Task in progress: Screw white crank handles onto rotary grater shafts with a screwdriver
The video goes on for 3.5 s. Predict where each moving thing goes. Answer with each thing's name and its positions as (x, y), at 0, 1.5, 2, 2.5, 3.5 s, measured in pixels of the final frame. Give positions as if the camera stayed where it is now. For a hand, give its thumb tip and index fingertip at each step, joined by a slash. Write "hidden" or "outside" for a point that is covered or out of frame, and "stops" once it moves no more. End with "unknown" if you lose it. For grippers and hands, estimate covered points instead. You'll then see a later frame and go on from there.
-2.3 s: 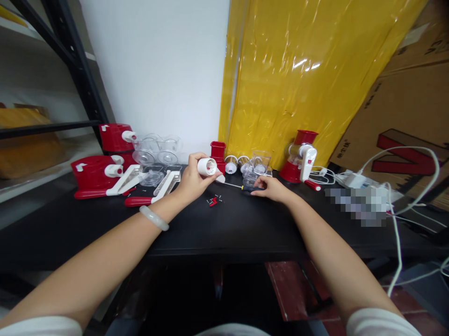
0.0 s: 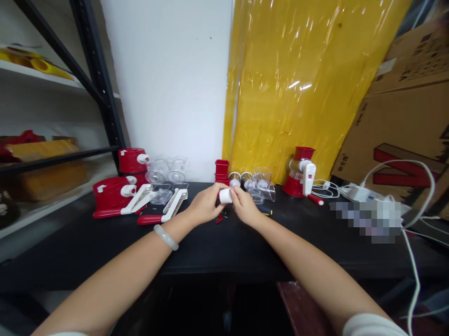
white crank handle with round hub: (226, 195) (209, 181) (210, 180) (213, 184) (214, 189)
flat white crank arm cover: hidden (238, 181) (236, 186) (233, 189) (232, 190)
left hand: (223, 203)/(227, 190) (214, 188)/(213, 176) (217, 185)/(212, 178) (223, 197)/(217, 178) (223, 198)/(215, 183)
right hand: (229, 192)/(232, 199) (250, 174)/(250, 183) (243, 180)/(245, 188) (239, 182)/(242, 188) (238, 186)/(240, 182)

